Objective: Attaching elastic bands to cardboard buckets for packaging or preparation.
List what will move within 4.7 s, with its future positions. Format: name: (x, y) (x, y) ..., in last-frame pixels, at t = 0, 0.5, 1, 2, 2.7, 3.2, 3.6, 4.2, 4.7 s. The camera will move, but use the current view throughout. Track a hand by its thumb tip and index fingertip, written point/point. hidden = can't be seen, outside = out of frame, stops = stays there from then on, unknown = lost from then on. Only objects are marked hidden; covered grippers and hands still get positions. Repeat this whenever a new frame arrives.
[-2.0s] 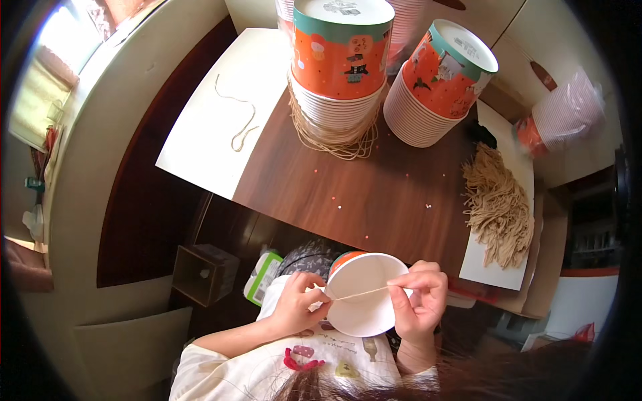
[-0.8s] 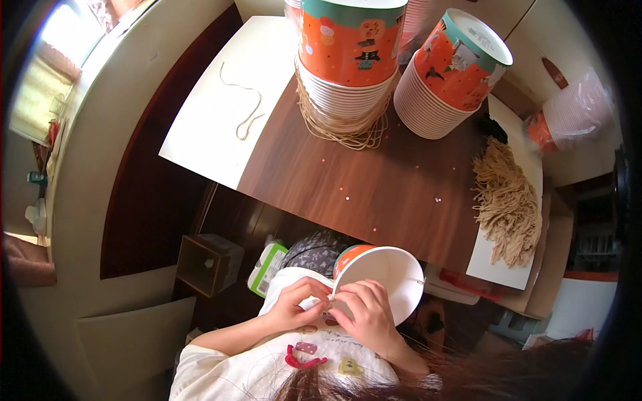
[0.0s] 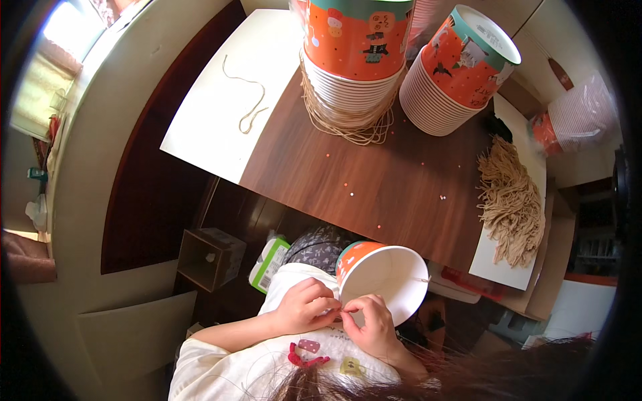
orange paper bucket: (380, 279) (379, 279) (377, 285) outside outside outside (355, 21) (359, 23) (359, 27)
tan string: (341, 310) (336, 310) (361, 322) outside outside (338, 52) (335, 86) (347, 114) (343, 128)
left hand: (333, 311)/(338, 304) (334, 312)/(333, 305) (334, 295)/(325, 287) outside outside (299, 19)/(297, 16) (283, 18)/(284, 2) (391, 19)/(381, 1) (385, 28)/(377, 8)
right hand: (343, 314)/(350, 307) (338, 314)/(344, 312) (378, 357)/(386, 342) (490, 29)/outside (417, 0)/outside (358, 73)/(371, 76) (352, 98)/(347, 93) (366, 106)/(367, 85) (361, 129)/(364, 110)

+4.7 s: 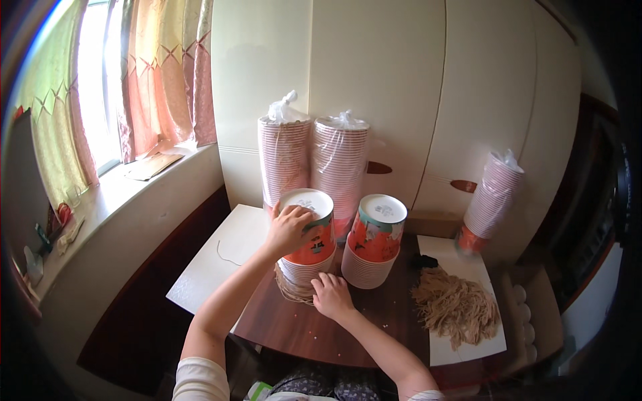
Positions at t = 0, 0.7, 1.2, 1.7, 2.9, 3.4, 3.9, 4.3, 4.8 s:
orange paper bucket: (377, 228) (370, 227) (378, 225) (385, 189) (344, 385) (334, 382) (331, 381) (333, 383) (349, 381)
left hand: (319, 231)/(314, 218) (377, 229)/(378, 210) (385, 220)/(384, 217) (379, 190)/(374, 180) (305, 393)/(308, 393) (340, 356)/(342, 351) (337, 355)/(337, 352) (335, 355)/(333, 352) (341, 341)/(343, 338)

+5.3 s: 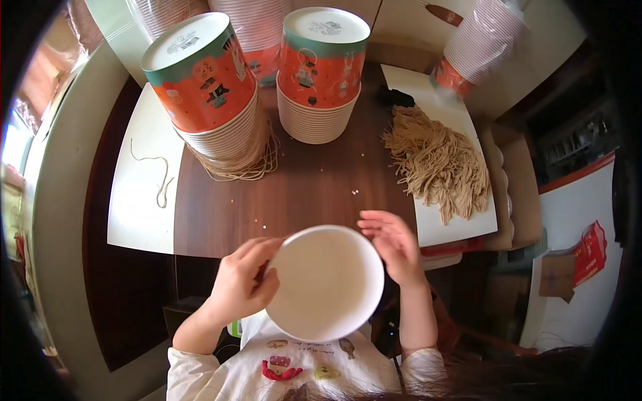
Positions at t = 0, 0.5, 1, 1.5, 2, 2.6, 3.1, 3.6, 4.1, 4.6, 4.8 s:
orange paper bucket: (323, 283) (319, 243) (320, 250) (319, 257) (316, 255) (320, 312) (316, 295) stops
tan string: hidden hidden hidden hidden hidden hidden hidden (412, 185) (388, 201) (363, 252) (351, 256)
left hand: (269, 269)/(281, 243) (303, 304)/(286, 273) (323, 322)/(316, 308) (331, 329)/(331, 316) (327, 323)/(321, 307) (275, 317)/(258, 320) (281, 283)/(268, 286) (301, 266)/(296, 255) (333, 242)/(337, 220) (269, 275)/(274, 262) (265, 308)/(267, 300)
right hand: (373, 237)/(368, 212) (380, 233)/(382, 207) (385, 219)/(382, 214) (378, 218)/(381, 211) (372, 211)/(371, 207) (358, 274)/(367, 272) (415, 183)/(413, 178) (411, 169)/(413, 168) (354, 233)/(356, 228) (306, 304)/(305, 302) (294, 315)/(296, 314)

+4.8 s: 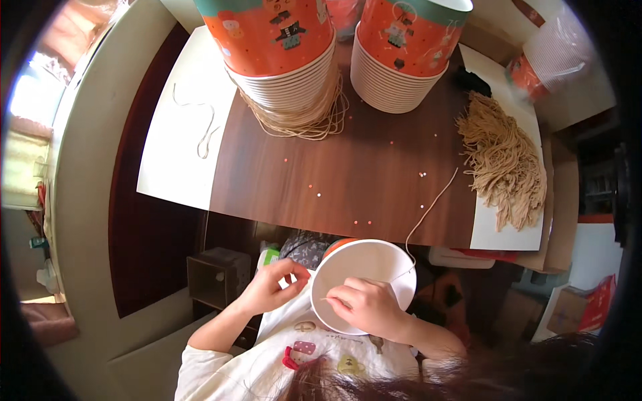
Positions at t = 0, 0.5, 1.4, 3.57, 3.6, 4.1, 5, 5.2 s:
tan string: (408, 247) (413, 255) (417, 261) (347, 242) (346, 241) (331, 229) (334, 240) (330, 247)
left hand: (302, 284)/(305, 276) (307, 307)/(311, 296) (311, 311)/(311, 300) (341, 244)/(343, 253) (339, 243)/(342, 251) (339, 201)/(342, 205) (327, 248)/(338, 239) (324, 244)/(336, 243)
right hand: (333, 299)/(335, 299) (330, 304)/(333, 304) (325, 304)/(328, 303) (353, 226)/(340, 229) (352, 227)/(341, 226) (330, 246)/(330, 236) (333, 230)/(330, 232) (335, 235)/(337, 221)

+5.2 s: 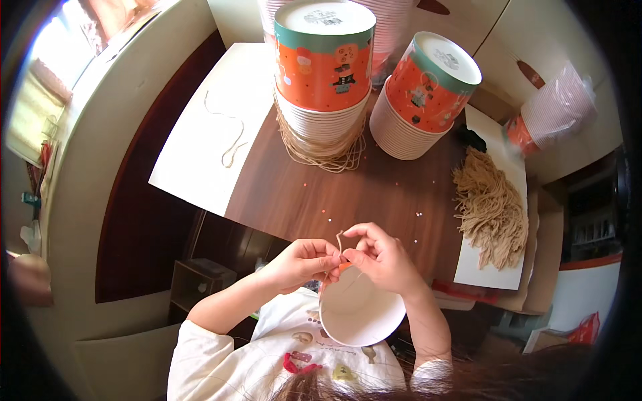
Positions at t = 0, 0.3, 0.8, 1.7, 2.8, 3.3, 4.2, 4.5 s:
tan string: (339, 261) (353, 269) (328, 270) (333, 286) (335, 287) (328, 294) (333, 291) (334, 291)
left hand: (334, 258)/(343, 260) (349, 285)/(350, 283) (332, 263)/(337, 277) (332, 289)/(332, 289) (336, 283)/(344, 274) (313, 303)/(319, 292) (328, 296)/(329, 290) (327, 296)/(326, 293)
right hand: (347, 250)/(348, 240) (344, 233)/(345, 214) (337, 280)/(342, 268) (331, 298)/(343, 285) (330, 294)/(329, 292) (336, 293)/(333, 293) stops

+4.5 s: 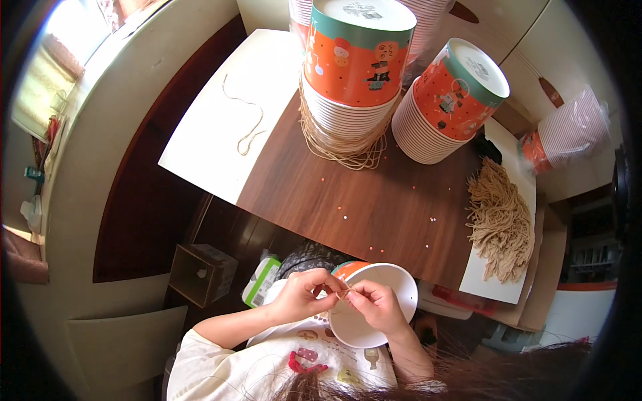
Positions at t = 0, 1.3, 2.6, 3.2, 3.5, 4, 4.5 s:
tan string: (344, 291) (346, 289) (359, 281) (362, 279) stops
left hand: (337, 295)/(337, 292) (339, 291)/(335, 282) (351, 294)/(353, 294) (356, 287)/(355, 281) (357, 276)/(359, 267) (359, 282)/(365, 271) (360, 281)/(362, 270)
right hand: (349, 294)/(346, 296) (354, 293)/(353, 289) (364, 288)/(361, 285) (366, 288)/(366, 283) stops

